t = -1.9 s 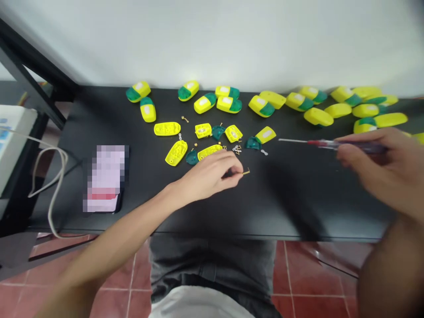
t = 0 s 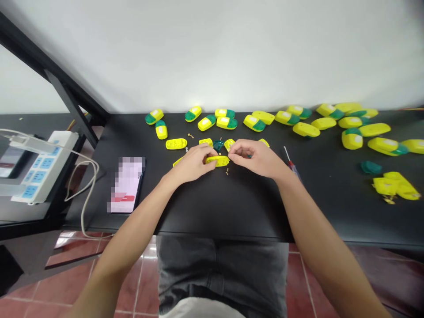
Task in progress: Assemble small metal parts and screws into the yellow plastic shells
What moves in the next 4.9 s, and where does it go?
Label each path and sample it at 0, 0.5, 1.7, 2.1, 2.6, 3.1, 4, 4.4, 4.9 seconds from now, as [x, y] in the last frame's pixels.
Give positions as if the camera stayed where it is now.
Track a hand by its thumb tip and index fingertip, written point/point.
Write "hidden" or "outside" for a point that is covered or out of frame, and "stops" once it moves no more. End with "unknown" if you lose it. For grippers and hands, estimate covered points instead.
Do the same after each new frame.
long yellow plastic shell half: [217, 161] [216, 151] [220, 152] [220, 153] [222, 153] [222, 153] [225, 156] [225, 158] [226, 154]
left hand: [214, 162]/[216, 162] [223, 153]/[221, 131] [229, 153]/[225, 138] [233, 156]/[228, 151] [227, 147]/[227, 151] [223, 149]/[232, 142] [223, 150]/[227, 143] [227, 152]/[231, 148] [225, 155]/[230, 146]
right hand: [228, 158]/[231, 159] [226, 151]/[227, 154] [221, 156]/[223, 159] [221, 156]/[225, 160] [224, 154]/[225, 156] [221, 157]/[220, 156] [227, 148]/[230, 147] [229, 149]/[225, 145] [230, 150]/[234, 149]

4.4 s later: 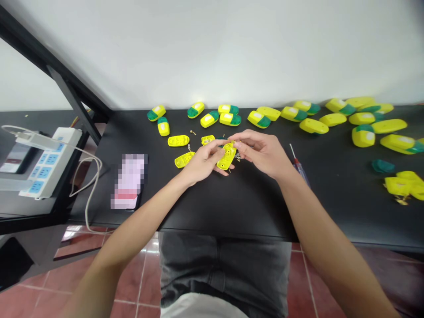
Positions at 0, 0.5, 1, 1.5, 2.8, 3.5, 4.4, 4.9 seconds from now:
left hand: [230, 149]/[233, 145] [228, 153]/[233, 143] [225, 159]/[234, 143] [230, 162]/[238, 143] [234, 159]/[240, 145] [228, 159]/[240, 146] [232, 159]/[240, 147] [234, 161]/[242, 148]
right hand: [232, 146]/[228, 142] [233, 147]/[237, 146] [232, 150]/[233, 150] [230, 150]/[231, 152] [230, 150]/[230, 154] [232, 148]/[233, 147] [227, 158]/[233, 147] [228, 158]/[233, 148]

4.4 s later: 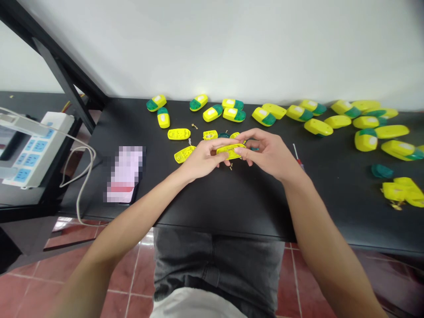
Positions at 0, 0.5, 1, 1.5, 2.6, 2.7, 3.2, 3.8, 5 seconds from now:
right hand: [231, 154]/[236, 144] [231, 155]/[236, 144] [232, 152]/[236, 145] [232, 152]/[237, 146] [234, 149]/[231, 153] [234, 149]/[231, 153] [237, 149]/[233, 156] [236, 148]/[233, 154] [231, 152]/[236, 142]

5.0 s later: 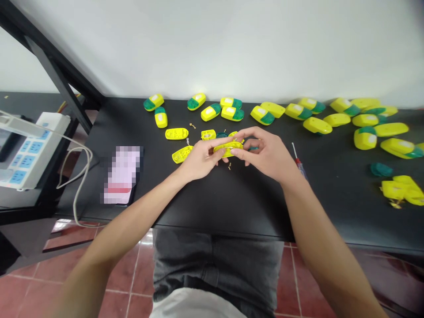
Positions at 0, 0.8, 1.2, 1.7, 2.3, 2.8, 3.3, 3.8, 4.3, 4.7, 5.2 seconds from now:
left hand: [233, 150]/[239, 141] [236, 151]/[240, 142] [233, 151]/[239, 141] [233, 157]/[243, 142] [239, 165]/[246, 134] [243, 167]/[251, 133] [239, 165]/[251, 133] [237, 158]/[248, 142] [240, 149]/[246, 142] [237, 148]/[242, 141] [231, 139]/[229, 134]
right hand: [229, 152]/[235, 142] [226, 151]/[233, 144] [231, 144]/[231, 144] [232, 145]/[233, 142] [239, 143]/[237, 140] [239, 145]/[238, 143] [240, 145]/[241, 141] [241, 145]/[242, 140] [241, 156]/[241, 141] [240, 157]/[241, 142] [241, 137]/[243, 137]

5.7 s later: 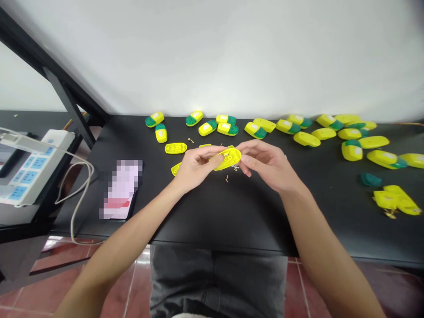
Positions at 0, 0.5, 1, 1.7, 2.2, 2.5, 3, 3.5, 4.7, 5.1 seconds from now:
long yellow plastic shell half: [227, 158] [225, 158] [226, 161] [216, 185] [213, 180] [213, 180] [213, 180] [213, 180] [210, 169] hidden
tiny metal fastener: hidden hidden hidden hidden hidden hidden hidden [222, 162] [234, 163] [231, 159]
left hand: [230, 157]/[230, 152] [229, 158]/[230, 152] [218, 150]/[226, 153] [200, 151]/[208, 147] [213, 167]/[218, 159] [211, 169]/[216, 161] [208, 163]/[215, 159] [210, 163]/[218, 162] [218, 175]/[221, 164] [235, 164]/[233, 160]
right hand: [238, 159]/[235, 153] [236, 161]/[233, 154] [232, 160]/[232, 155] [221, 177]/[216, 174] [235, 160]/[230, 157] [235, 163]/[232, 159] [230, 164]/[220, 153] [226, 166]/[218, 163] [233, 170]/[231, 160] [230, 161]/[231, 153]

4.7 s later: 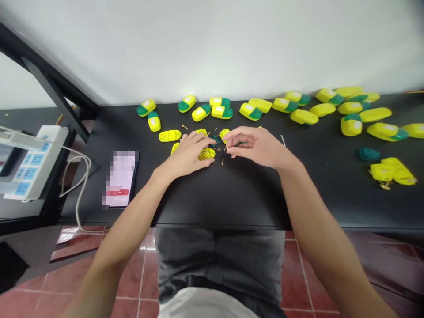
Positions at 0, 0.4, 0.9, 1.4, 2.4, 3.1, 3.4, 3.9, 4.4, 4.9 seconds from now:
tiny metal fastener: [226, 146] [222, 141] [220, 143] [219, 145] [219, 145] [214, 134] [221, 146] [223, 147] [215, 135] [216, 137]
left hand: [213, 160]/[215, 149] [225, 146]/[225, 142] [225, 145]/[223, 143] [225, 149]/[219, 145] [225, 149]/[222, 146] [216, 138]/[215, 136] [225, 150]/[220, 149] [226, 151]/[222, 149] [217, 137]/[216, 135] [219, 141]/[216, 136]
right hand: [225, 152]/[224, 143] [221, 143]/[222, 135] [219, 144]/[218, 142] [221, 150]/[223, 151] [218, 154]/[219, 157] [223, 141]/[226, 142] [230, 136]/[225, 139] [234, 128]/[237, 131] [236, 127]/[241, 132] [227, 139]/[235, 138]

